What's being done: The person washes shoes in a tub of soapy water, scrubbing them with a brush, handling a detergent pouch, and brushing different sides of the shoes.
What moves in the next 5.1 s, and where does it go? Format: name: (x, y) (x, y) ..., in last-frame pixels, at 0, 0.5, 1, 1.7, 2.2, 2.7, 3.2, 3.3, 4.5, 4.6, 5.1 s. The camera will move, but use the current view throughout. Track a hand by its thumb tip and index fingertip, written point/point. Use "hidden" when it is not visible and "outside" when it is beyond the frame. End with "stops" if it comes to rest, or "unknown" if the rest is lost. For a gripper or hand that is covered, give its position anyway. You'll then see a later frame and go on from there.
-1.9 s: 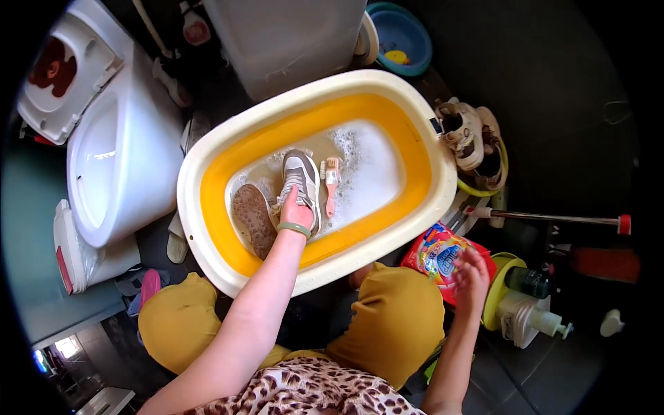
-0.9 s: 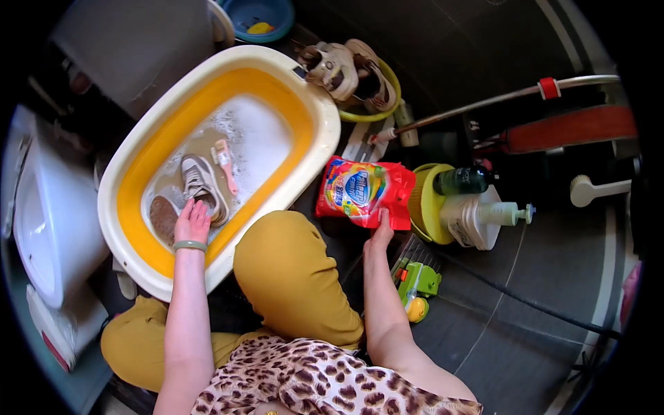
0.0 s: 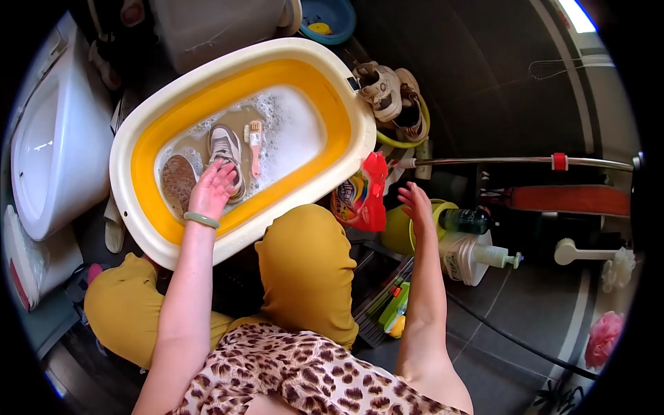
red detergent pouch: (361, 194) (385, 193) (419, 179) (239, 117) (263, 136) (280, 137) (288, 135) (292, 135) (324, 126) (342, 121) (423, 162)
left hand: (206, 150)/(214, 144) (196, 156)/(203, 149) (277, 128)/(287, 97) (255, 128)/(281, 118) (224, 147)/(250, 139) (222, 146)/(248, 137) (220, 145)/(240, 137) (222, 145)/(242, 138) (231, 117)/(248, 120) (239, 109)/(253, 109) (194, 140)/(203, 130)
right hand: (400, 170)/(402, 168) (390, 169)/(390, 166) (506, 126)/(503, 121) (239, 25)/(242, 30) (228, 86)/(232, 86) (232, 90)/(236, 89) (225, 90)/(227, 90) (228, 91)/(231, 92) (267, 60)/(266, 58) (304, 55)/(301, 51) (470, 150)/(469, 145)

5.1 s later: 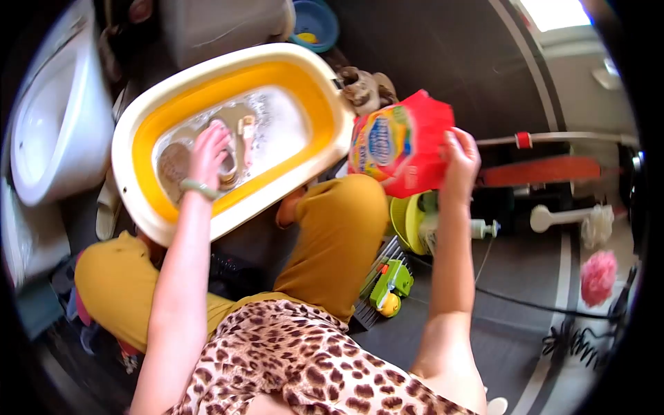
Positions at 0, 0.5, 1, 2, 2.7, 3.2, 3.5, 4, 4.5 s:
gray and white sneaker: (225, 156) (225, 156) (219, 141) (220, 139) (226, 139) (231, 139) stops
pink scrub brush: (248, 138) (248, 138) (248, 138) (209, 103) (222, 132) (223, 129) (227, 121) (234, 128) (240, 129)
red detergent pouch: (400, 145) (387, 228) (375, 210) stops
left hand: (204, 112)/(210, 106) (197, 144)/(204, 143) (204, 137)/(210, 148) (195, 125)/(203, 121) (196, 132)/(205, 125) (201, 132)/(211, 126) (199, 133)/(208, 127) stops
right hand: (441, 116)/(440, 113) (397, 204)/(399, 203) (267, 119)/(265, 120) (209, 107)/(204, 93) (228, 137)/(216, 126) (230, 136)/(218, 128) (234, 131)/(224, 123) (239, 135)/(227, 126) (243, 134)/(231, 125)

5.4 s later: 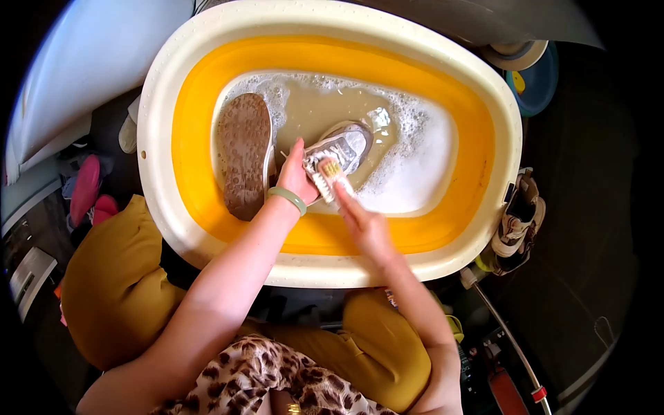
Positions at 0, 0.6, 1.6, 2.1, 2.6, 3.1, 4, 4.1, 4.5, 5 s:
pink scrub brush: (334, 181) (361, 133) (333, 171) (343, 157) (365, 139) (354, 147) (326, 185) (338, 167) (335, 169) (307, 159)
left hand: (292, 121)/(320, 124) (294, 121)/(328, 122) (299, 129)/(322, 131) (297, 123)/(333, 126) (291, 118)/(329, 122) (295, 116)/(334, 124) (288, 115)/(325, 125) (290, 116)/(323, 124) (288, 116)/(324, 124) (279, 124)/(313, 129)
right hand: (336, 190)/(332, 165) (357, 143)/(353, 120) (340, 184)/(336, 157) (349, 170)/(346, 143) (360, 154)/(357, 128) (351, 160)/(352, 133) (325, 200)/(323, 173) (342, 184)/(336, 158) (345, 184)/(337, 157) (314, 174)/(306, 145)

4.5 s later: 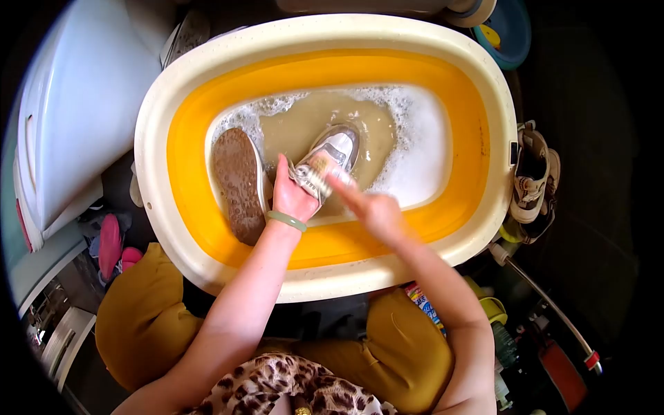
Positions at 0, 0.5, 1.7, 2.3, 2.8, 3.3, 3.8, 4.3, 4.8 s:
gray and white sneaker: (326, 164) (327, 163) (332, 159) stops
pink scrub brush: (328, 174) (296, 172) (336, 164) (325, 183) (322, 191) (325, 168) (336, 141) (344, 128) (338, 138)
left hand: (272, 137)/(310, 135) (269, 146)/(298, 143) (314, 162)/(321, 145) (293, 138)/(315, 136) (288, 138)/(309, 133) (292, 137)/(318, 132) (294, 136)/(315, 129) (293, 133)/(318, 125) (288, 137)/(313, 127)
right hand: (342, 186)/(327, 163) (307, 184)/(291, 160) (343, 178)/(330, 157) (331, 192)/(320, 170) (328, 205)/(317, 181) (333, 185)/(322, 163) (341, 152)/(330, 133) (344, 145)/(334, 123) (343, 159)/(332, 136)

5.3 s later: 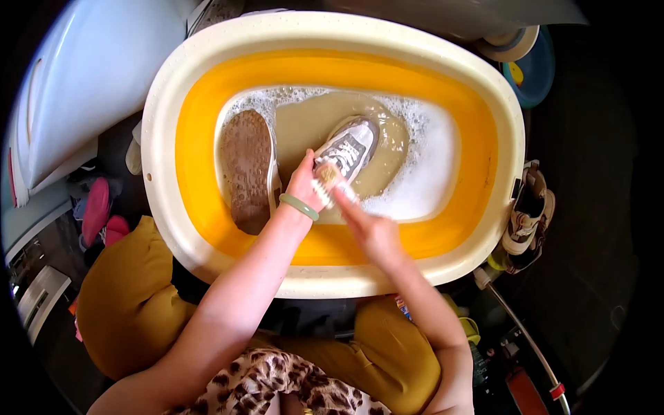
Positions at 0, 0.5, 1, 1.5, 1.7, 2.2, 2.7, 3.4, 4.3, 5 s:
pink scrub brush: (332, 185) (353, 150) (368, 138) (333, 165) (350, 151) (363, 143) (334, 175) (349, 155) (322, 194) (333, 187)
right hand: (340, 199)/(330, 177) (358, 165)/(350, 142) (369, 148)/(362, 125) (342, 179)/(335, 153) (361, 172)/(351, 150) (368, 160)/(362, 134) (344, 177)/(341, 153) (351, 170)/(348, 146) (337, 210)/(325, 186) (346, 198)/(338, 173)

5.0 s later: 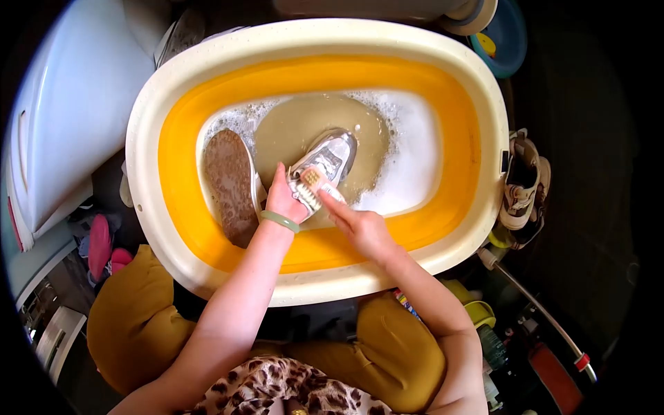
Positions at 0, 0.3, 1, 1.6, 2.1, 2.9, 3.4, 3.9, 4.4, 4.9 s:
gray and white sneaker: (322, 169) (323, 172) (329, 182) (319, 169) (316, 163) (304, 258) (264, 263) (246, 272) (277, 258) (287, 249)
pink scrub brush: (317, 189) (346, 149) (346, 134) (312, 174) (306, 210) (311, 224) (265, 293) (279, 226) (359, 191) (368, 202)
left hand: (274, 145)/(307, 143) (310, 149)/(320, 145) (294, 132)/(321, 130) (273, 131)/(302, 129) (268, 130)/(294, 136) (196, 188)/(238, 186) (205, 219)/(219, 206) (208, 240)/(220, 206) (252, 232)/(260, 182) (266, 224)/(276, 187)
right hand: (332, 198)/(319, 175) (351, 159)/(343, 139) (356, 145)/(348, 121) (329, 188)/(322, 162) (330, 220)/(310, 198) (324, 244)/(299, 212) (243, 293)/(227, 260) (242, 228)/(244, 172) (314, 204)/(329, 162) (324, 204)/(338, 167)

